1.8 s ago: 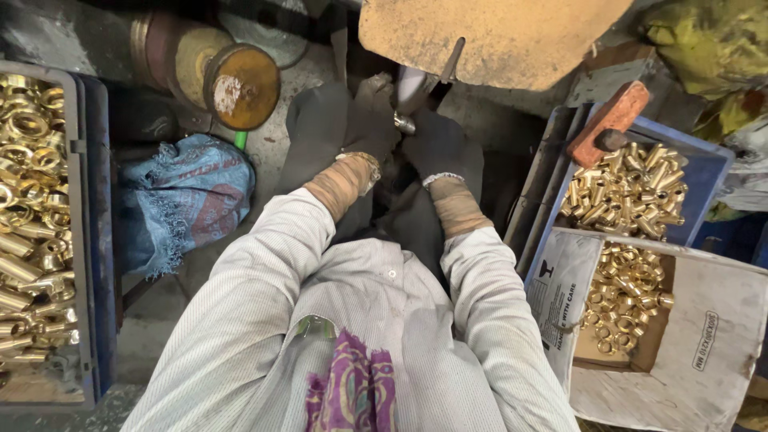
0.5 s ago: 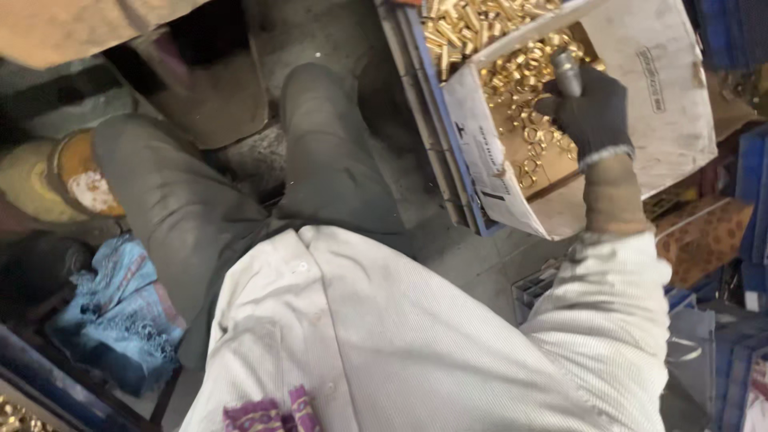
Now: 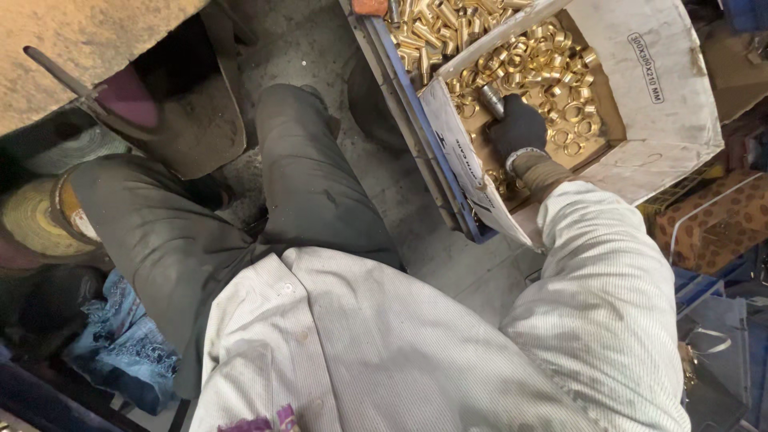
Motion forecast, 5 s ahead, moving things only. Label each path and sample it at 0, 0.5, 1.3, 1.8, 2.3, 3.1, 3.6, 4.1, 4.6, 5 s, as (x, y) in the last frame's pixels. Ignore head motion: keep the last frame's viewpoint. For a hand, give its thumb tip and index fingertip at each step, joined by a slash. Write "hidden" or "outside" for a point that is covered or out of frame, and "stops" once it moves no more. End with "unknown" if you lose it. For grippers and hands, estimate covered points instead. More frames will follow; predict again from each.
steel mandrel rod: (493, 102) (506, 94) (495, 92) (506, 86) (522, 90) (210, 237) (216, 252) (246, 248) (236, 243) (247, 247)
dark polishing compound lump: outside outside outside outside outside outside outside outside outside (252, 97)
small brass ring: hidden hidden hidden hidden hidden (173, 246) (205, 247) (232, 239) (217, 237) (232, 240)
right hand: (490, 124)/(502, 109) (489, 121)/(508, 106) (486, 114)/(502, 104) (489, 108)/(507, 99) (511, 103)/(524, 90) (227, 229)/(198, 219) (234, 267)/(208, 228) (269, 268)/(217, 220) outside (218, 106)/(214, 103)

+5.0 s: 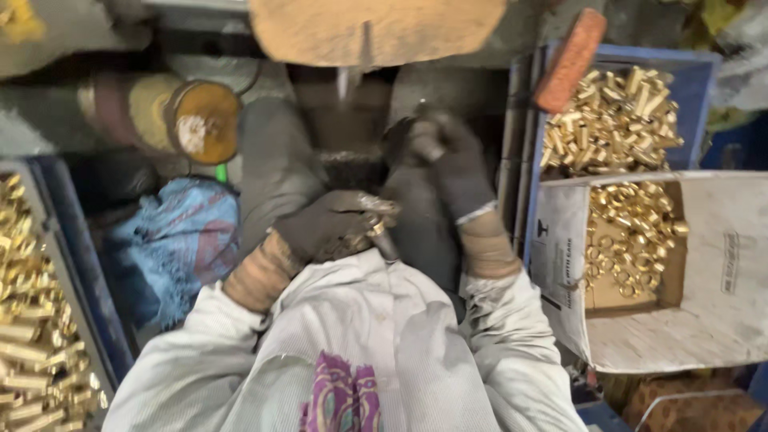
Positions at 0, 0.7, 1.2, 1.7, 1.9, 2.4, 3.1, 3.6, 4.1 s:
steel mandrel rod: (384, 242) (371, 244) (380, 244) (391, 242) (389, 227) (374, 193) (355, 120) stops
dark polishing compound lump: (422, 118) (353, 115) (402, 108) (583, 78) (579, 75) (569, 65) stops
small brass ring: (376, 229) (363, 227) (373, 230) (384, 225) (368, 201) (358, 181) (341, 118) stops
left hand: (368, 224)/(389, 213) (357, 220)/(377, 211) (365, 225)/(389, 213) (378, 217)/(396, 204) (362, 196)/(380, 176) (313, 159)/(325, 128) (328, 110)/(322, 82) (315, 97)/(313, 79) (320, 103)/(317, 84)
right hand: (432, 125)/(426, 119) (343, 115)/(344, 125) (391, 119)/(396, 110) (574, 82)/(625, 44) (527, 119)/(567, 78) (369, 214)/(367, 186) (360, 124)/(359, 114) (360, 127)/(356, 115) (357, 126)/(351, 111)

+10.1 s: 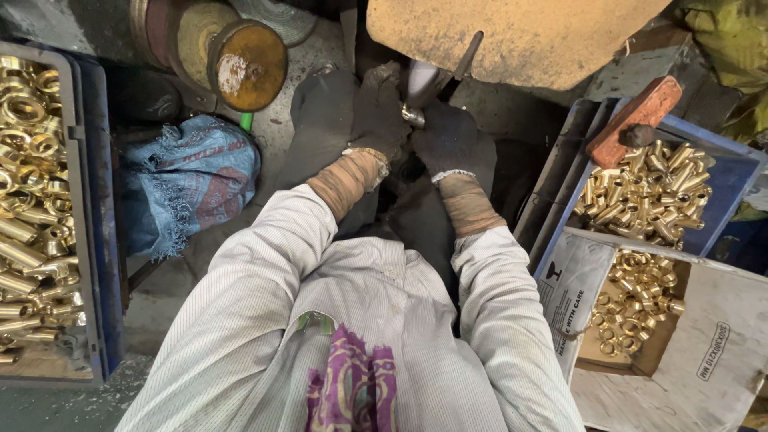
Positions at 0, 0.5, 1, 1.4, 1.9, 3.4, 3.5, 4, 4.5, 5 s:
steel mandrel rod: (416, 119) (417, 118) (403, 169) (352, 194) (438, 240) (642, 309) (688, 319) (511, 236) (437, 238) (434, 234)
small brass ring: (407, 114) (408, 113) (395, 163) (286, 175) hidden hidden hidden hidden hidden hidden
small brass ring: hidden hidden hidden hidden hidden hidden hidden (456, 259) (418, 232) (437, 219)
left hand: (394, 85)/(398, 69) (394, 84)/(397, 70) (370, 157)/(378, 114) (290, 182)/(286, 148) outside (422, 188)/(431, 168) (426, 194)/(439, 174) (445, 262)/(467, 253) (421, 241)/(454, 199) (445, 215)/(461, 222)
right hand: (420, 125)/(422, 111) (420, 125)/(423, 113) (398, 172)/(404, 164) (364, 200)/(369, 194) (413, 248)/(430, 233) (627, 311)/(649, 307) (653, 317)/(678, 312) (475, 255)/(485, 222) (458, 248)/(451, 222) (425, 253)/(432, 226)

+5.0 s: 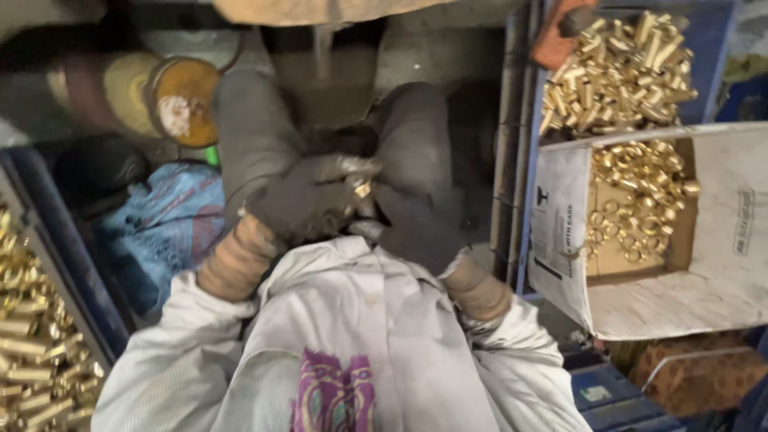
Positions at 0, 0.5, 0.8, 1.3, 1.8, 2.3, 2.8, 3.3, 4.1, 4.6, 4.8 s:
steel mandrel rod: (365, 204) (377, 209) (361, 183) (342, 173) (356, 184) (343, 178) (356, 163) (335, 118) (339, 104) stops
dark polishing compound lump: (576, 22) (580, 18) (398, 105) (339, 105) (386, 94) (578, 35) (568, 36) stops
small brass ring: (362, 188) (373, 194) (352, 153) (329, 142) (346, 156) (319, 154) (342, 142) (320, 116) (326, 104) stops
left hand: (362, 182)/(387, 182) (369, 198)/(390, 177) (341, 157)/(357, 122) (322, 128)/(329, 111) (321, 147)/(347, 126) (309, 160)/(318, 111) (314, 151)/(337, 126) (295, 85)/(295, 61) (295, 75)/(300, 60) (306, 82)/(303, 66) (317, 106)/(299, 64)
right hand: (367, 224)/(365, 196) (568, 12)/(586, 5) (399, 118)/(397, 105) (329, 110)/(326, 112) (380, 101)/(393, 89) (559, 52)/outside (350, 192)/(351, 158) (343, 123)/(337, 106) (349, 110)/(345, 94) (351, 111)/(353, 99) (351, 111)/(353, 98)

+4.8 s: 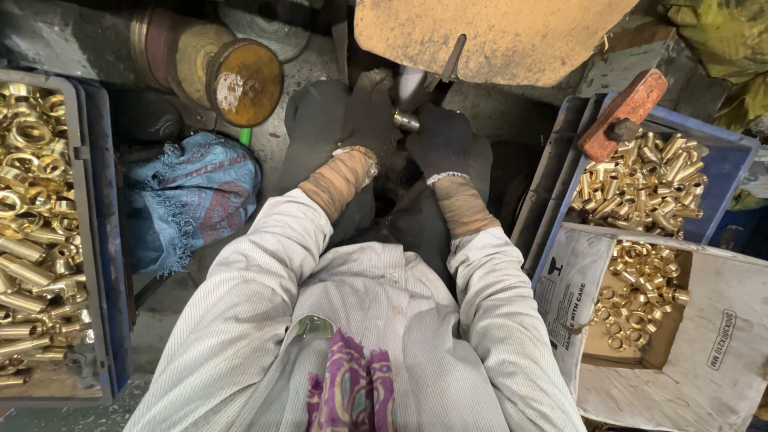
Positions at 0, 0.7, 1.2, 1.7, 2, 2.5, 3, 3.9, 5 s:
steel mandrel rod: (410, 122) (410, 123) (410, 123) (409, 121) (409, 121) (408, 120) (409, 125) (410, 159) (400, 126)
small brass ring: (400, 118) (398, 118) (398, 118) (397, 117) (397, 116) (397, 116) (398, 120) (401, 146) (390, 119)
left hand: (386, 118)/(384, 77) (383, 87)/(386, 79) (389, 104)/(385, 78) (382, 85)/(382, 68) (380, 85)/(383, 70) (381, 85)/(386, 72) (380, 85)/(387, 72) (397, 114)/(404, 103) (378, 83)/(376, 63)
right hand: (415, 132)/(420, 121) (414, 133)/(414, 113) (415, 128)/(418, 118) (414, 131)/(418, 117) (413, 128)/(417, 118) (412, 130)/(417, 118) (412, 132)/(418, 122) (402, 178)/(416, 163) (403, 139)/(412, 129)

